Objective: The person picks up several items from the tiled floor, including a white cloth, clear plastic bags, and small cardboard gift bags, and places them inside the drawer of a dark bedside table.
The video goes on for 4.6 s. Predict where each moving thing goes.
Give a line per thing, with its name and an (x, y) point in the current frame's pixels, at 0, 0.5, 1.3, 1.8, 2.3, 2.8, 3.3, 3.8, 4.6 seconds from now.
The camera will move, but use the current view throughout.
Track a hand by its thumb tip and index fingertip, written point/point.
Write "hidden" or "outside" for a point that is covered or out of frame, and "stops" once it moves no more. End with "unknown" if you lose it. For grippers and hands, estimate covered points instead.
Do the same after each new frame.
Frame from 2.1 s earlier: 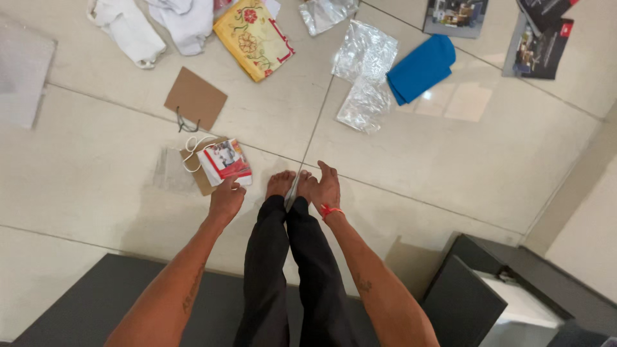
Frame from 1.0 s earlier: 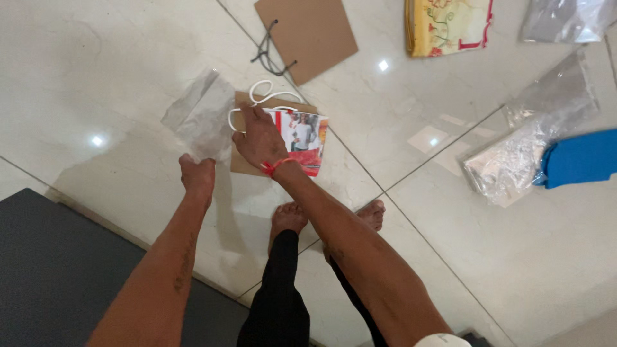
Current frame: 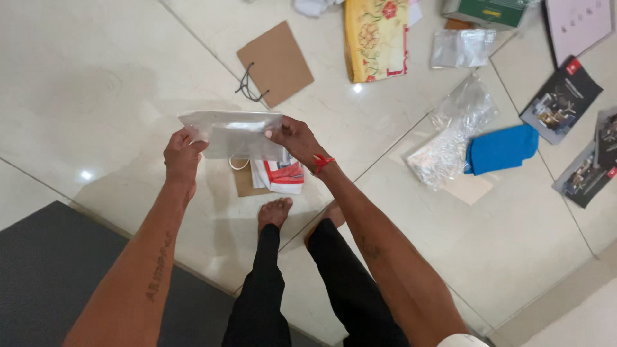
clear plastic zip bag: (233, 134) (366, 181) outside outside outside outside hidden hidden hidden
left hand: (205, 142)/(196, 131) (324, 160)/(329, 155) outside outside outside (458, 293)/(450, 277) (286, 199)/(288, 189) (215, 196)/(226, 190) (258, 193)/(266, 193)
right hand: (268, 135)/(270, 133) (388, 187)/(385, 180) outside outside outside (475, 333)/(462, 308) (394, 235)/(382, 216) (303, 178)/(299, 171) (324, 178)/(323, 174)

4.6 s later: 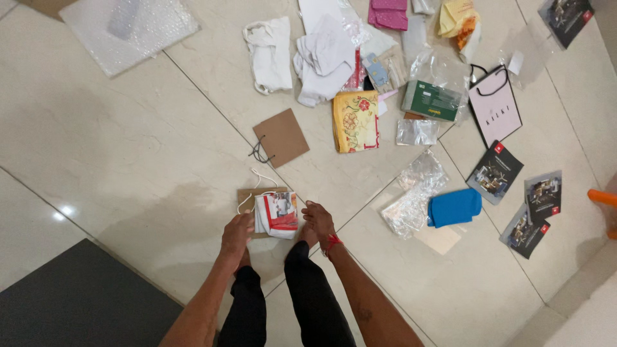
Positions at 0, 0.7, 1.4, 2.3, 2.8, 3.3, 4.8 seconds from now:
folded red and white printed bag: (277, 213) (277, 213) (262, 215) (331, 278) (420, 279) (468, 322) outside
left hand: (248, 214)/(252, 217) (235, 224)/(237, 226) (237, 210)/(240, 222) (305, 228)/(306, 227) (415, 239)/(400, 235) (466, 275)/(441, 262) outside
right hand: (309, 204)/(306, 202) (290, 215)/(287, 216) (281, 222)/(280, 220) (350, 241)/(344, 246) unknown

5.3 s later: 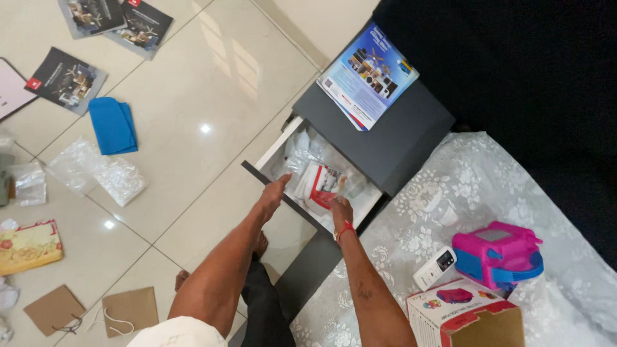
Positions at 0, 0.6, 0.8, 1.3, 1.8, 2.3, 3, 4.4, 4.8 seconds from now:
folded red and white printed bag: (321, 186) (296, 183) (296, 183) (296, 183) hidden hidden hidden hidden hidden
left hand: (288, 174)/(288, 188) (126, 197)/(145, 198) (60, 244)/(91, 238) outside/(36, 341) outside outside outside outside outside
right hand: (331, 199)/(332, 196) (195, 190)/(205, 179) (147, 216)/(158, 203) (74, 284)/(82, 274) (36, 318)/(47, 304) (40, 324)/(52, 310) outside outside outside/(13, 324)

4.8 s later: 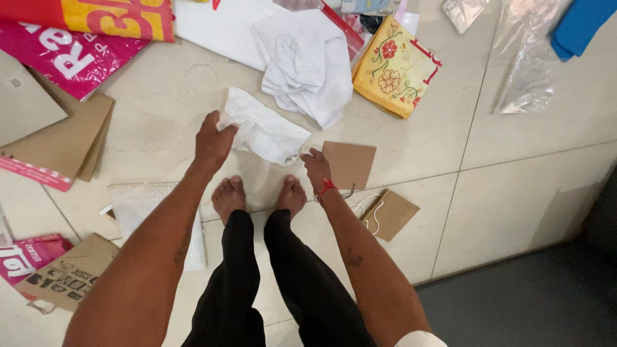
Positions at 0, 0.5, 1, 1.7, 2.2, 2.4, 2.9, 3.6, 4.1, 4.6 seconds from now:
white cloth bag: (264, 127) (262, 131) (262, 146) (302, 132) (309, 131) (309, 134) (328, 146) (382, 279) outside outside
left hand: (234, 125)/(216, 114) (238, 128)/(234, 130) (216, 137)/(214, 136) (257, 136)/(257, 138) (287, 157)/(279, 161) (295, 170)/(287, 167) (296, 151)/(285, 162) (353, 268)/(348, 247) (445, 342)/(425, 312) outside/(525, 331)
right hand: (303, 158)/(307, 150) (290, 147)/(290, 151) (304, 169)/(300, 172) (328, 163)/(327, 165) (328, 148)/(319, 156) (319, 147)/(312, 158) (330, 191)/(322, 182) (361, 284)/(349, 265) outside/(414, 319) outside/(494, 344)

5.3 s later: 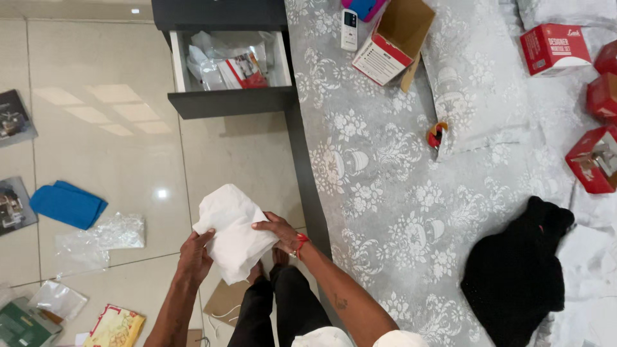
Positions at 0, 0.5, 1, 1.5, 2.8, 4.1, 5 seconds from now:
white cloth bag: (234, 231) (258, 149) (272, 93) (254, 54) stops
left hand: (212, 230)/(214, 222) (237, 146)/(237, 145) (254, 89)/(253, 93) (260, 77)/(253, 74) (219, 163)/(212, 166) (272, 303)/(273, 304) (273, 294)/(277, 291)
right hand: (254, 226)/(253, 217) (278, 139)/(277, 133) (290, 86)/(291, 87) (298, 82)/(309, 76) (242, 137)/(241, 134) (217, 293)/(216, 296) (240, 283)/(231, 282)

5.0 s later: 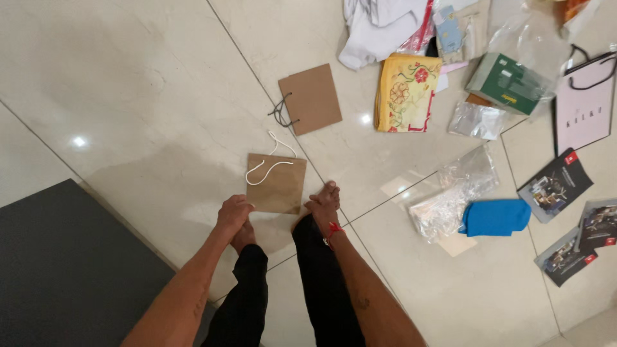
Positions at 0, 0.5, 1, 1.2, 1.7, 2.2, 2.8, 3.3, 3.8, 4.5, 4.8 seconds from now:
brown paper gift bag with white handles: (276, 183) (274, 185) (268, 173) (280, 143) (377, 111) (429, 191) (448, 278) outside outside outside outside
left hand: (252, 205)/(245, 199) (248, 188)/(239, 177) (238, 177)/(239, 170) (247, 148)/(248, 140) (336, 115)/(334, 94) (394, 201)/(396, 185) (438, 269)/(438, 261) outside outside outside outside
right hand: (307, 202)/(319, 192) (294, 191)/(305, 182) (297, 176)/(306, 167) (315, 151)/(323, 141) (423, 135)/(428, 116) (475, 207)/(481, 188) (462, 299)/(467, 290) outside outside outside outside

